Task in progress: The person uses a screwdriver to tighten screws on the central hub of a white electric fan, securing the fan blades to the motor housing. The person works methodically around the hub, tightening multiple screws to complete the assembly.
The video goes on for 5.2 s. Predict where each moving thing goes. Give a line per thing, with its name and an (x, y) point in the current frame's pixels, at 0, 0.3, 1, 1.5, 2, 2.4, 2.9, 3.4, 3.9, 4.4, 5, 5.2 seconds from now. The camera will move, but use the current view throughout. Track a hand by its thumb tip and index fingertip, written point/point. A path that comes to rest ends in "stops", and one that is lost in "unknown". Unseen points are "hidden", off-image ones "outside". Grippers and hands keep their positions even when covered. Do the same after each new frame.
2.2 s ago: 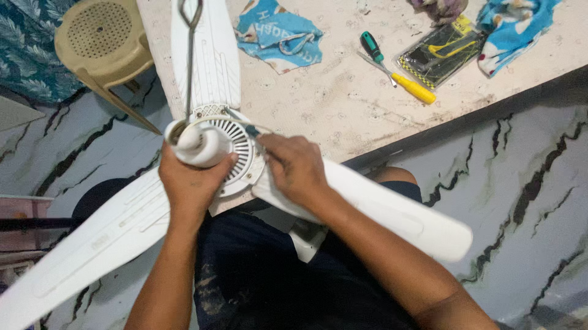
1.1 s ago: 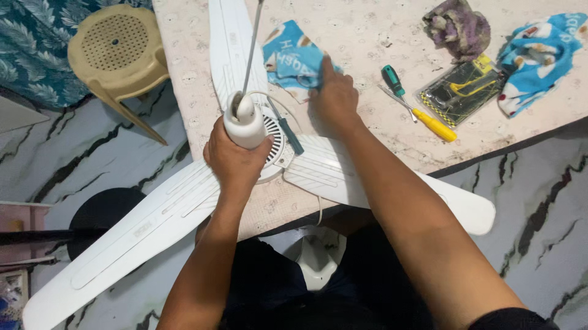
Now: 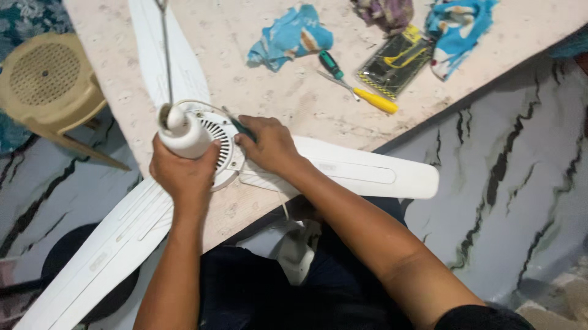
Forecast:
white three-blade electric fan: (200, 147) (208, 138) (240, 122) (224, 130) stops
dark teal-handled screwdriver: (242, 127) (277, 116) (277, 116) (277, 116) (277, 116) (277, 116) (277, 107) (288, 117) (280, 138) (276, 114) (290, 124) (291, 126)
green and black screwdriver: (335, 71) (335, 71) (307, 88) (295, 93) stops
yellow-handled screwdriver: (365, 95) (365, 95) (371, 109) (348, 111) stops
left hand: (217, 142)/(178, 127) (223, 135)/(182, 115) (262, 122)/(191, 97) (301, 170)/(259, 145) (272, 150)/(270, 137) (258, 145)/(259, 138) (229, 147)/(230, 138) (227, 145)/(228, 137) (229, 139)/(229, 130) (223, 133)/(225, 125) (233, 143)/(233, 137) (230, 142)/(232, 134)
right hand: (234, 137)/(239, 117) (282, 104)/(285, 93) (331, 90)/(330, 79) (319, 79)/(324, 80) (281, 146)/(280, 141) (275, 147)/(275, 134) (277, 113)/(289, 111) (303, 122)/(307, 114) (295, 136)/(299, 127) (273, 101)/(278, 98) (280, 127)/(283, 122) (280, 129)/(282, 123)

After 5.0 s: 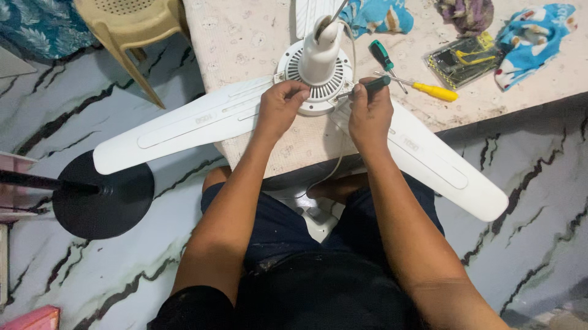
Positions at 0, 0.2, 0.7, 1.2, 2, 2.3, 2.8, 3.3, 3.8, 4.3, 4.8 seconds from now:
white three-blade electric fan: (315, 73) (315, 73) (315, 73) (318, 71) (317, 67) (318, 65) (321, 65) stops
dark teal-handled screwdriver: (369, 86) (370, 88) (372, 92) (349, 97) (362, 95) (371, 98) (369, 96) (364, 96) (358, 99) (339, 97) (342, 80)
left hand: (307, 93)/(307, 89) (304, 92)/(306, 86) (307, 95)/(308, 90) (308, 97)/(308, 90) (309, 102)/(311, 97) (304, 100)/(306, 93) (285, 89)/(282, 81) (285, 92)/(284, 86) (285, 92)/(285, 88) (291, 91)/(289, 90) (294, 92)/(294, 88)
right hand: (359, 86)/(361, 84) (359, 88)/(360, 85) (361, 92)/(364, 87) (338, 98)/(340, 91) (352, 96)/(352, 90) (362, 97)/(361, 92) (359, 96)/(356, 92) (353, 97)/(351, 93) (347, 99)/(345, 95) (330, 98)/(331, 89) (330, 84)/(331, 76)

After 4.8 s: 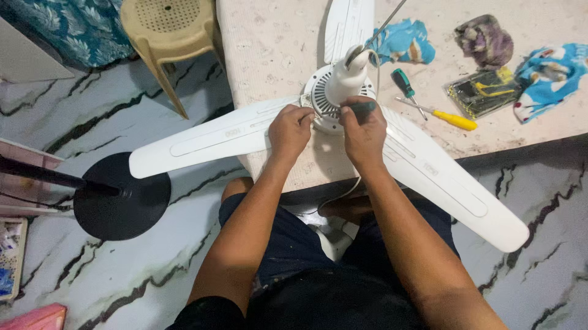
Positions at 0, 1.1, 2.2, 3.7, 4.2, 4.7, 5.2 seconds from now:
dark teal-handled screwdriver: (356, 108) (346, 109) (347, 106) (321, 87) (313, 94) (312, 87) (311, 95)
right hand: (345, 111)/(346, 104) (335, 111)/(337, 105) (336, 109)/(341, 99) (312, 98)/(324, 86) (315, 87)/(307, 52) (306, 90)/(310, 78) (304, 97)/(301, 75)

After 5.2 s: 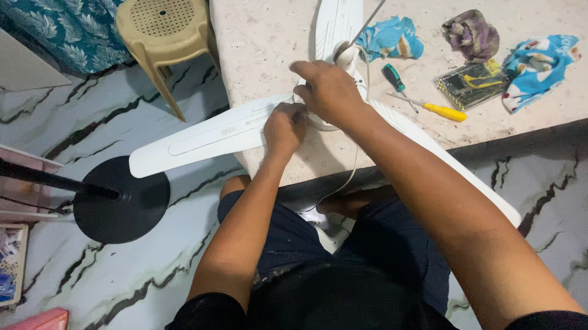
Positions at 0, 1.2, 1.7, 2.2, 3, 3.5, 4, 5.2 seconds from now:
dark teal-handled screwdriver: (306, 88) hidden hidden hidden (326, 89) (327, 85) (324, 83) (316, 81)
left hand: (302, 115)/(304, 107) (309, 121)/(290, 98) (307, 123)/(292, 99) (306, 108)/(309, 96) (313, 110)/(314, 101) (309, 108)/(316, 99) (308, 102)/(312, 93) (313, 102)/(313, 95)
right hand: (299, 90)/(296, 69) (312, 82)/(314, 74) (318, 85)/(312, 72) (315, 90)/(322, 79) (314, 98)/(329, 90) (321, 94)/(322, 89) (309, 92)/(324, 85) (316, 84)/(310, 56)

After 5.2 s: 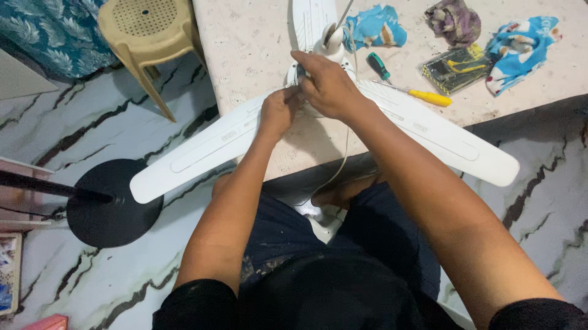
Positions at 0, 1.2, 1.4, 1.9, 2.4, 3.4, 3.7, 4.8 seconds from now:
right hand: (302, 76)/(294, 49) (299, 75)/(296, 53) (298, 75)/(295, 51) (296, 84)/(290, 56) (292, 85)/(285, 58) (295, 80)/(286, 66) (292, 83)/(300, 70) (301, 90)/(300, 78)

